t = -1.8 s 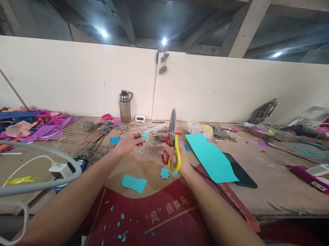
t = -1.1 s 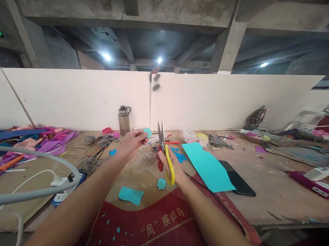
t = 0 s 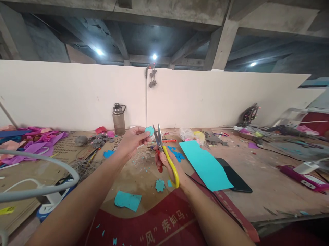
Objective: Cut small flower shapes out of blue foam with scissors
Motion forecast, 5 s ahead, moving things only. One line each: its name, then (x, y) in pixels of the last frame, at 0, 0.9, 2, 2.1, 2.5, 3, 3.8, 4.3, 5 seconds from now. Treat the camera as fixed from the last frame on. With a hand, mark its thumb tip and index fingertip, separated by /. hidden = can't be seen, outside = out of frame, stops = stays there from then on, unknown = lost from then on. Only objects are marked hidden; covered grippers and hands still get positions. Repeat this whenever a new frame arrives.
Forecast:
small turquoise foam flower piece: (150, 131) (150, 132) (149, 136) (149, 136) (149, 136) (150, 136) (153, 136) (156, 137) (152, 136)
left hand: (154, 132)/(148, 133) (153, 132)/(147, 134) (154, 136)/(145, 138) (153, 136)/(145, 138) (153, 136)/(146, 138) (152, 134)/(147, 138) (156, 138)/(149, 141) (162, 142)/(154, 147) (155, 140)/(149, 142)
right hand: (159, 150)/(153, 150) (158, 151)/(154, 154) (157, 153)/(154, 157) (157, 154)/(154, 158) (156, 153)/(155, 158) (157, 153)/(154, 157) (160, 149)/(156, 155) (160, 150)/(159, 157) (161, 149)/(158, 155)

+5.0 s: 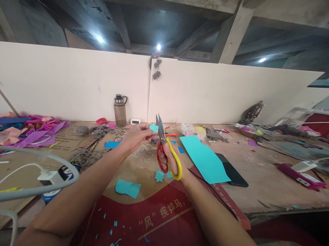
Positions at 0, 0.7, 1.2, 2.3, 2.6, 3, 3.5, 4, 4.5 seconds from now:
red and yellow handled scissors: (164, 143) (162, 143) (160, 144) (160, 145) (160, 145) (161, 144) (171, 140) (177, 140) (166, 142)
small turquoise foam flower piece: (154, 128) (152, 126) (151, 127) (151, 128) (151, 128) (151, 127) (156, 131) (162, 141) (154, 131)
left hand: (157, 132)/(150, 134) (155, 128)/(150, 127) (153, 128)/(146, 128) (152, 129)/(148, 130) (153, 128)/(147, 130) (154, 128)/(148, 127) (159, 132)/(154, 130) (164, 140)/(163, 138) (160, 129)/(152, 133)
right hand: (162, 141)/(158, 147) (160, 142)/(156, 147) (158, 145)/(155, 149) (159, 144)/(154, 149) (159, 144)/(155, 149) (161, 142)/(155, 148) (169, 136)/(163, 138) (163, 139)/(168, 137) (160, 139)/(159, 143)

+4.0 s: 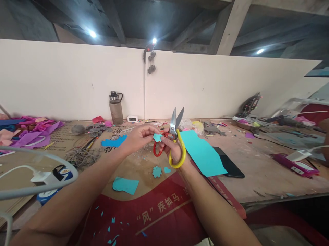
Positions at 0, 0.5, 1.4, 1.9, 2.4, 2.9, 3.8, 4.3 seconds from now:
red and yellow handled scissors: (173, 135) (162, 138) (156, 141) stops
small turquoise foam flower piece: (157, 137) (149, 127) (146, 126) (146, 126) (147, 126) (148, 126) (150, 127) (150, 127)
left hand: (160, 136)/(159, 134) (155, 125)/(147, 129) (152, 125)/(143, 129) (152, 125)/(144, 129) (152, 126)/(145, 128) (153, 125)/(145, 129) (156, 128)/(148, 132) (158, 129)/(149, 133)
right hand: (158, 135)/(164, 133) (156, 136)/(155, 139) (153, 140)/(154, 147) (152, 140)/(154, 147) (152, 141)/(152, 147) (154, 139)/(152, 146) (155, 137)/(156, 146) (155, 137)/(158, 147)

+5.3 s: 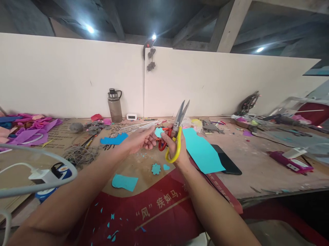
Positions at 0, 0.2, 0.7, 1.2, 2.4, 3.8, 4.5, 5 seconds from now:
red and yellow handled scissors: (175, 132) (175, 132) (172, 133) (173, 133) (172, 133) (161, 136) (154, 139) (154, 139)
small turquoise foam flower piece: (159, 133) (159, 132) (153, 127) (157, 132) (156, 139) (148, 124) stops
left hand: (158, 124)/(155, 139) (163, 132)/(157, 137) (157, 129)/(151, 133) (160, 134)/(153, 137) (159, 139)/(155, 140) (152, 123)/(145, 126) (148, 125)/(142, 127) (148, 125)/(142, 126)
right hand: (160, 131)/(167, 128) (160, 131)/(168, 128) (158, 134)/(164, 128) (157, 133)/(166, 128) (157, 132)/(164, 128) (153, 137)/(152, 139) (151, 140)/(153, 146) (151, 139)/(153, 146)

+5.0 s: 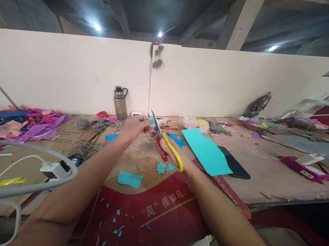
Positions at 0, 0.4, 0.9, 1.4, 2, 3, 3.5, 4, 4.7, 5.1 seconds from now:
left hand: (155, 123)/(149, 124) (155, 122)/(149, 125) (157, 122)/(151, 125) (158, 124)/(154, 128) (163, 125)/(155, 131) (157, 128)/(151, 126) (157, 122)/(149, 124) stops
right hand: (158, 137)/(159, 144) (158, 137)/(160, 144) (158, 136)/(158, 143) (159, 136)/(159, 143) (160, 136)/(161, 144) (161, 135)/(157, 138) (160, 136)/(155, 140) (159, 138)/(156, 144) stops

